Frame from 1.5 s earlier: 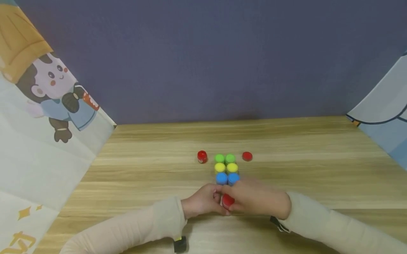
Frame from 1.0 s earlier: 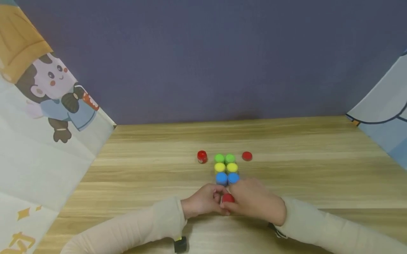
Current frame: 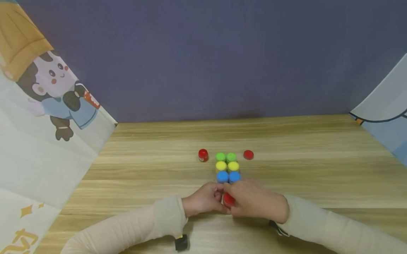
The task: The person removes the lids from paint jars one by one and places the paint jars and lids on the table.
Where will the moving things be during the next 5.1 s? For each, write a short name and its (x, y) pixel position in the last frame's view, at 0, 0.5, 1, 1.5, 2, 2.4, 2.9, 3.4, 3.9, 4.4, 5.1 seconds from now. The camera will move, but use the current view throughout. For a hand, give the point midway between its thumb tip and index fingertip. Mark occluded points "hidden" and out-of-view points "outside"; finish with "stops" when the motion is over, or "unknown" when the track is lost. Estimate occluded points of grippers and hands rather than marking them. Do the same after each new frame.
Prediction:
red paint jar: (225, 201) (224, 201) (227, 197) (227, 197) (227, 198) (226, 197) (226, 196) (226, 196) (229, 195) stops
red jar lid: (229, 199) (229, 199) (231, 194) (232, 194) (231, 196) (230, 193) (230, 193) (231, 195) (234, 191) stops
right hand: (228, 204) (230, 203) (234, 199) (232, 200) (228, 195) (231, 198) (235, 198) stops

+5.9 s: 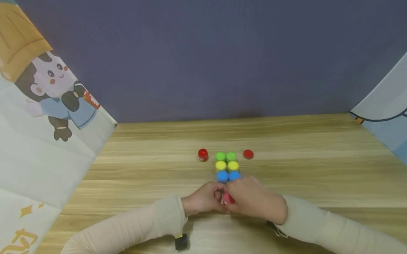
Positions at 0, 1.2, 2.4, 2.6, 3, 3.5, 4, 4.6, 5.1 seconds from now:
red paint jar: (224, 200) (220, 204) (221, 206) (221, 204) (222, 201) (224, 202) (219, 206) stops
red jar lid: (229, 198) (224, 203) (225, 203) (224, 202) (226, 200) (228, 200) (223, 206) stops
left hand: (234, 207) (229, 214) (230, 212) (230, 213) (232, 210) (234, 207) (228, 216) stops
right hand: (232, 203) (227, 209) (224, 210) (225, 210) (230, 205) (228, 206) (225, 213) stops

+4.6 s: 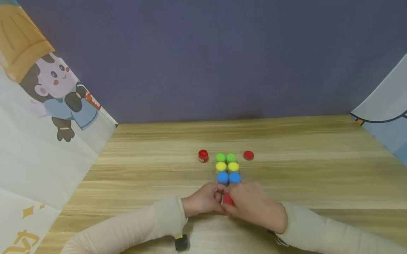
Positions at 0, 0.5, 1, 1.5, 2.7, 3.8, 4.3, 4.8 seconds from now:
red paint jar: (224, 201) (225, 202) (226, 202) (222, 202) (194, 173) (187, 156) (189, 154) (191, 154)
red jar lid: (228, 199) (229, 199) (230, 196) (234, 193) (256, 164) (259, 154) stops
left hand: (232, 209) (233, 208) (234, 209) (228, 208) (199, 178) (191, 160) (193, 158) (195, 158)
right hand: (231, 204) (232, 205) (235, 202) (237, 200) (260, 169) (265, 160) (262, 157) (245, 178)

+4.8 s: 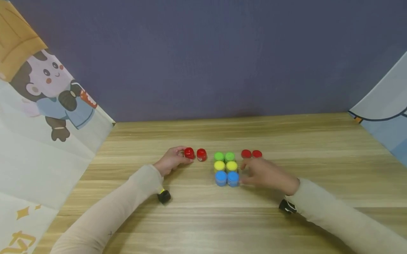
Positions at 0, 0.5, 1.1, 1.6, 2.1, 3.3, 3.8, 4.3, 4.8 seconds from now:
blue paint jar with lid: (233, 179) (233, 179) (233, 178) (234, 178) (235, 182) (228, 204) (228, 207) stops
left hand: (193, 157) (193, 157) (194, 156) (188, 152) (194, 157) (223, 204) (228, 210) (232, 215) (233, 213)
right hand: (243, 178) (237, 182) (236, 183) (237, 183) (238, 187) (231, 209) (231, 212) stops

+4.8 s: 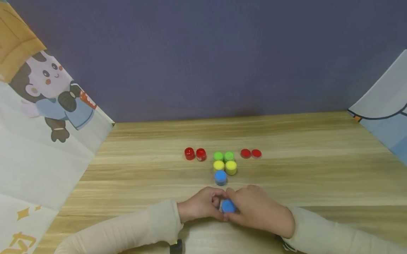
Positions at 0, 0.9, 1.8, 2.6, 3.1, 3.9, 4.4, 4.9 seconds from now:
blue paint jar with lid: (228, 207) (226, 207) (237, 186) (237, 190) (238, 189) (238, 186) (235, 191) (235, 193)
left hand: (233, 212) (232, 213) (242, 193) (245, 194) (244, 194) (243, 194) (242, 197) (240, 200)
right hand: (229, 211) (227, 213) (237, 191) (240, 188) (240, 188) (242, 192) (238, 195) (237, 192)

